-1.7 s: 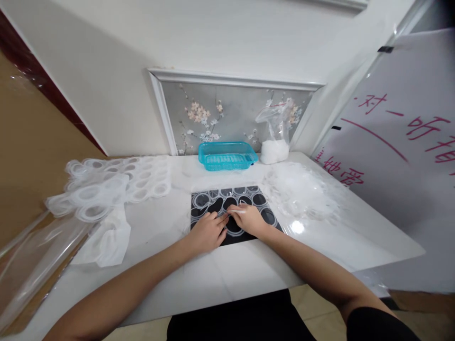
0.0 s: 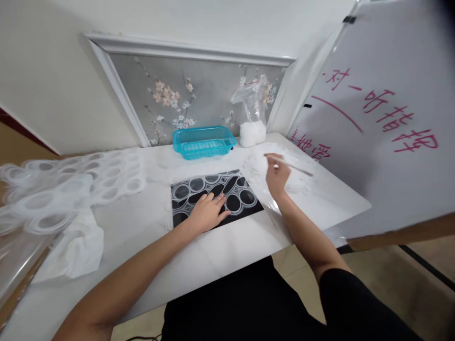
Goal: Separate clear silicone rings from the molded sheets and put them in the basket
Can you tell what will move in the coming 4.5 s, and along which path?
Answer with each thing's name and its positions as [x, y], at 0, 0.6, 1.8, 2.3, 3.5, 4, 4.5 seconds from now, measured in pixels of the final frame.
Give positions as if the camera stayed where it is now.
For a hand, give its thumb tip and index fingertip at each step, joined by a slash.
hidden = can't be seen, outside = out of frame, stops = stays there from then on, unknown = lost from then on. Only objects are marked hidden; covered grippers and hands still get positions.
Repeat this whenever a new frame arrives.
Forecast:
white pen-shaped tool: [290, 166] [277, 165] [240, 193] [285, 162] [228, 168] [231, 154] [198, 200]
left hand: [229, 211]/[226, 199] [231, 212]/[221, 209] [224, 207]/[230, 200] [225, 207]/[230, 200] [192, 181]/[182, 178] [176, 172]/[171, 165] [169, 245]/[169, 248]
right hand: [268, 160]/[261, 162] [280, 158]/[280, 161] [238, 191]/[234, 191] [286, 156]/[285, 159] [222, 170]/[222, 172] [224, 157]/[224, 159] [179, 218]/[180, 219]

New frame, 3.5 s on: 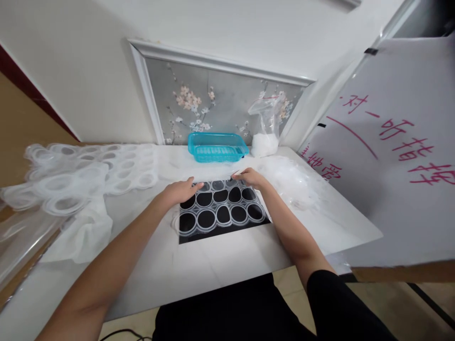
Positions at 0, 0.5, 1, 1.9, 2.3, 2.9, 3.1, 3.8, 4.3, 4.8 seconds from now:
white pen-shaped tool: [238, 175] [244, 163] [207, 203] [206, 214] [205, 227] [206, 214] [206, 212] [203, 232] [226, 194] [226, 200]
left hand: [203, 183]/[193, 179] [189, 173]/[185, 166] [175, 245]/[173, 247] [174, 241]/[174, 242] [173, 243]/[174, 244] [173, 242]/[180, 238] [175, 242]/[180, 240] [177, 244]/[177, 246] [179, 240]/[182, 241] [200, 241]/[199, 239]
right hand: [232, 177]/[232, 178] [236, 164]/[235, 166] [187, 219]/[187, 220] [189, 223]/[185, 226] [190, 227]/[183, 229] [188, 222]/[183, 225] [189, 221]/[185, 223] [192, 226]/[187, 224] [208, 205]/[207, 207] [210, 218]/[207, 220]

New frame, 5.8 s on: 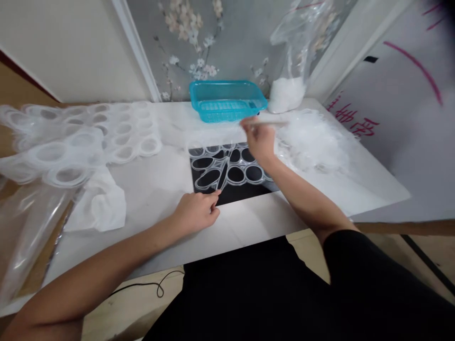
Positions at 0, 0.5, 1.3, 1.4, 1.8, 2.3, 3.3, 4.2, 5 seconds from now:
white pen-shaped tool: [267, 123] [286, 144] [270, 155] [261, 163] [261, 167] [263, 178] [305, 163] [272, 173] [372, 147]
left hand: [212, 208]/[210, 212] [214, 209]/[212, 209] [226, 205]/[223, 205] [232, 204]/[230, 203] [235, 204]/[234, 201] [237, 203]/[236, 198] [254, 203]/[253, 196] [256, 201]/[254, 195] [253, 197]/[252, 195]
right hand: [246, 125]/[240, 128] [258, 153]/[256, 156] [248, 172]/[246, 174] [245, 175]/[242, 177] [245, 180]/[242, 180] [246, 186]/[239, 185] [275, 164]/[268, 168] [263, 179]/[259, 181] [311, 141]/[297, 140]

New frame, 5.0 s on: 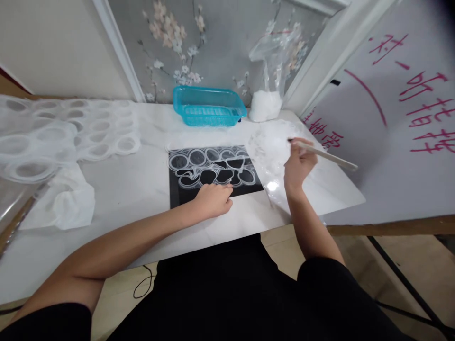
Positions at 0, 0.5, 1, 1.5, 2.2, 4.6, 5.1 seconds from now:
white pen-shaped tool: [324, 155] [262, 174] [260, 177] [261, 179] [313, 146] [300, 149] [301, 148]
left hand: [227, 198]/[227, 197] [246, 202]/[245, 196] [247, 201]/[246, 194] [248, 201]/[247, 195] [240, 197]/[243, 189] unknown
right hand: [278, 148]/[268, 147] [256, 175]/[256, 184] [253, 180]/[252, 184] [253, 182]/[248, 184] [294, 133]/[288, 134] [277, 142]/[277, 142] [277, 142]/[277, 141]

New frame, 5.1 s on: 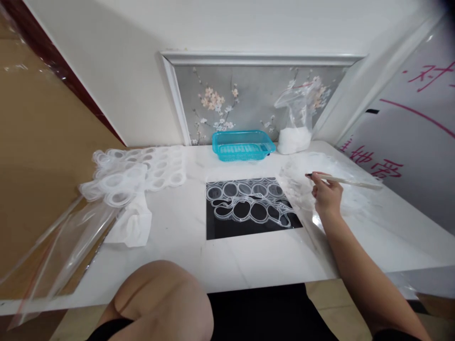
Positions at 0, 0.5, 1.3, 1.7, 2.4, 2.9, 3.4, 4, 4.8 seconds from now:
white pen-shaped tool: [345, 181] [338, 180] [264, 159] [254, 169] [237, 188] hidden hidden hidden [254, 183]
bunch of clear silicone rings: hidden hidden [223, 179] [228, 187] [216, 162] [240, 180] [231, 178] [265, 190] [264, 191]
right hand: [313, 174]/[314, 173] [308, 175]/[306, 176] [252, 169]/[244, 171] [247, 191]/[240, 194] [239, 182]/[243, 189] [236, 192]/[231, 190] [233, 198]/[229, 204] [251, 184]/[247, 181] [242, 214]/[247, 179]

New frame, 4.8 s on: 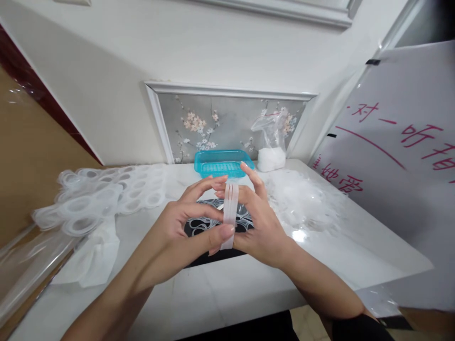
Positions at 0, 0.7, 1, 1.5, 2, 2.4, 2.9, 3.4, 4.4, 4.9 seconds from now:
bunch of clear silicone rings: [230, 215] [228, 215] [230, 218] [239, 211] [238, 213] [237, 213] [238, 213] [235, 213] [222, 150] hidden
left hand: [230, 227]/[228, 236] [223, 224]/[228, 231] [222, 222]/[228, 234] [228, 223]/[228, 208] [223, 217]/[226, 219] [222, 213]/[225, 216] [220, 210]/[224, 214] [217, 210]/[225, 210] [201, 199]/[197, 181] [180, 193]/[175, 181]
right hand: [209, 241]/[214, 203] [209, 242]/[213, 203] [215, 256]/[214, 199] [248, 184]/[207, 211] [245, 186]/[201, 210] [251, 185]/[198, 206] [246, 184]/[196, 209] [242, 185]/[200, 210] [218, 147]/[213, 143] [196, 171]/[199, 171]

